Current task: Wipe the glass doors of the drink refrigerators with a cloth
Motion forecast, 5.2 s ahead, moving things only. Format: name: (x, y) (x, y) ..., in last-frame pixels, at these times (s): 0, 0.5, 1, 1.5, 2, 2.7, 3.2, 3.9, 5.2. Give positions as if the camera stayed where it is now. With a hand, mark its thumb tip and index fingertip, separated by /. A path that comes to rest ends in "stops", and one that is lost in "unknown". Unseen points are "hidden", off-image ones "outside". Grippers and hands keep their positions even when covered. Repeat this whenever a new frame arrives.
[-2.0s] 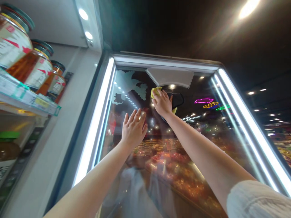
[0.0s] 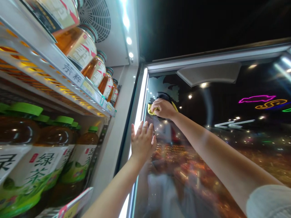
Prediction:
yellow and black cloth: (161, 103) (156, 108) (169, 104) (189, 102) (212, 104) (228, 101) (263, 98) outside outside
glass refrigerator door: (214, 151) (214, 154) (225, 160) (231, 162) (219, 159) (207, 146) (217, 142) (236, 141) (265, 138)
left hand: (154, 135)/(153, 125) (149, 142)/(149, 132) (148, 136)/(148, 127) (163, 132)/(163, 123) (176, 130)/(174, 120) (204, 125)/(200, 113) (233, 125)/(228, 113) (271, 129)/(262, 114) outside
right hand: (154, 109)/(150, 112) (151, 114)/(144, 111) (162, 113)/(156, 106) (175, 109)/(172, 100) (197, 109)/(192, 99) (221, 108)/(210, 100) (249, 104)/(239, 94) outside/(290, 102) outside

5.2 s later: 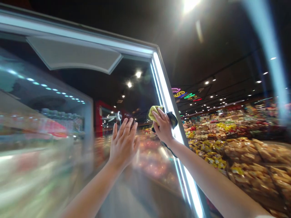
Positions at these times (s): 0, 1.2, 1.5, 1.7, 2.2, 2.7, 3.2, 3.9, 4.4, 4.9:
yellow and black cloth: (162, 117) (140, 108) (151, 112) (129, 114) (110, 116) (90, 125) (53, 141) (10, 160) outside outside
glass refrigerator door: (93, 145) (69, 166) (59, 174) (56, 174) (49, 181) (52, 188) (63, 191) (44, 208) (31, 213) (18, 216)
left hand: (137, 136)/(138, 123) (110, 142)/(110, 128) (94, 149)/(94, 133) (87, 150)/(89, 133) (51, 161)/(52, 138) (10, 180)/(8, 153) outside outside outside unknown
right hand: (154, 120)/(151, 111) (129, 115)/(125, 108) (142, 117)/(136, 109) (116, 121)/(111, 112) (90, 123)/(91, 113) (72, 132)/(67, 123) (31, 159)/(16, 149) outside outside outside

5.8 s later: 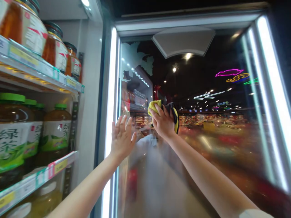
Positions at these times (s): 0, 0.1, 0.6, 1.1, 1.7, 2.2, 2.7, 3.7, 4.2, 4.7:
yellow and black cloth: (164, 113) (167, 121) (180, 119) (193, 113) (231, 102) (257, 100) (261, 88) (266, 117) (269, 119) (255, 123)
glass refrigerator door: (189, 133) (189, 134) (183, 133) (177, 127) (175, 119) (178, 112) (190, 108) (197, 111) (191, 117) (187, 121)
left hand: (134, 133)/(131, 119) (136, 134)/(133, 120) (149, 130)/(147, 116) (164, 128)/(165, 113) (193, 121)/(196, 107) (214, 116)/(216, 104) (230, 111)/(231, 100) (232, 117)/(233, 105) (218, 123)/(220, 109) (205, 126)/(203, 113)
right hand: (152, 119)/(148, 111) (154, 125)/(150, 116) (169, 123)/(164, 115) (185, 118)/(179, 111) (217, 105)/(213, 97) (240, 100)/(236, 92) (248, 92)/(243, 84) (253, 119)/(247, 110) (250, 120)/(245, 112) (236, 124)/(231, 116)

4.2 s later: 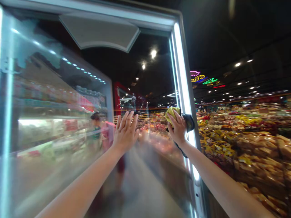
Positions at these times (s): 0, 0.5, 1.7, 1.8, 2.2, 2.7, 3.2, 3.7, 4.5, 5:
yellow and black cloth: (179, 121) (168, 126) (105, 145) (108, 152) (76, 158) (50, 170) (36, 171) (23, 186) (50, 169) (79, 162)
glass refrigerator door: (100, 127) (100, 131) (110, 140) (111, 142) (115, 144) (108, 148) (100, 149) (94, 150) (105, 150) (113, 151)
left hand: (137, 129)/(139, 115) (123, 134)/(123, 120) (52, 159)/(56, 141) (45, 164)/(50, 146) (15, 183)/(20, 161) outside outside outside outside (11, 194)/(19, 171)
right hand: (168, 123)/(165, 115) (155, 128)/(153, 120) (93, 153)/(84, 145) (95, 163)/(83, 157) (60, 172)/(46, 166) (30, 187)/(7, 184) (6, 194)/outside outside (24, 191)/(11, 184) (61, 178)/(52, 168)

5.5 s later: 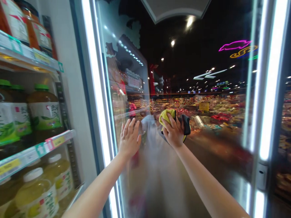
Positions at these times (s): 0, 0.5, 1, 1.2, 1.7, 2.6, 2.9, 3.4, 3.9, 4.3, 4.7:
yellow and black cloth: (174, 123) (197, 124) (223, 125) (210, 120) (226, 116) (252, 103) (288, 79) (266, 47) (268, 34) (267, 56) (265, 111)
glass refrigerator door: (180, 115) (171, 114) (168, 110) (167, 106) (172, 100) (185, 94) (187, 91) (191, 87) (193, 88) (197, 90) (198, 97)
left hand: (138, 135)/(139, 122) (153, 132)/(153, 119) (173, 126)/(174, 113) (179, 123)/(179, 109) (193, 116)/(198, 103) (213, 109)/(225, 94) (221, 105)/(231, 91) (236, 99)/(249, 84) (243, 99)/(253, 85) (245, 102)/(252, 89) (246, 109)/(249, 98)
right hand: (163, 127)/(160, 120) (184, 127)/(183, 118) (206, 125)/(205, 117) (199, 126)/(194, 118) (213, 121)/(209, 113) (239, 105)/(238, 95) (260, 86)/(255, 76) (255, 58)/(250, 50) (253, 47)/(253, 37) (253, 68)/(255, 55) (255, 121)/(250, 110)

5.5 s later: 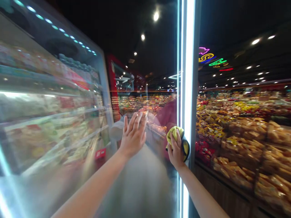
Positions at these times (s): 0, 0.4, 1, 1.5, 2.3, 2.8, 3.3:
yellow and black cloth: (178, 141) (172, 149) (168, 137) (150, 140) (132, 144) (114, 147) (105, 148)
glass refrigerator door: (102, 115) (110, 120) (119, 127) (121, 129) (120, 132) (112, 128) (107, 131)
left hand: (144, 131)/(147, 118) (124, 146)/(126, 132) (102, 154)/(97, 138) (103, 156)/(99, 140) (60, 189)/(56, 169) (33, 188)/(29, 169) outside
right hand: (169, 143)/(170, 132) (162, 152)/(157, 143) (156, 141)/(152, 133) (136, 147)/(133, 137) (121, 152)/(114, 146) (101, 154)/(96, 146) (90, 154)/(89, 145)

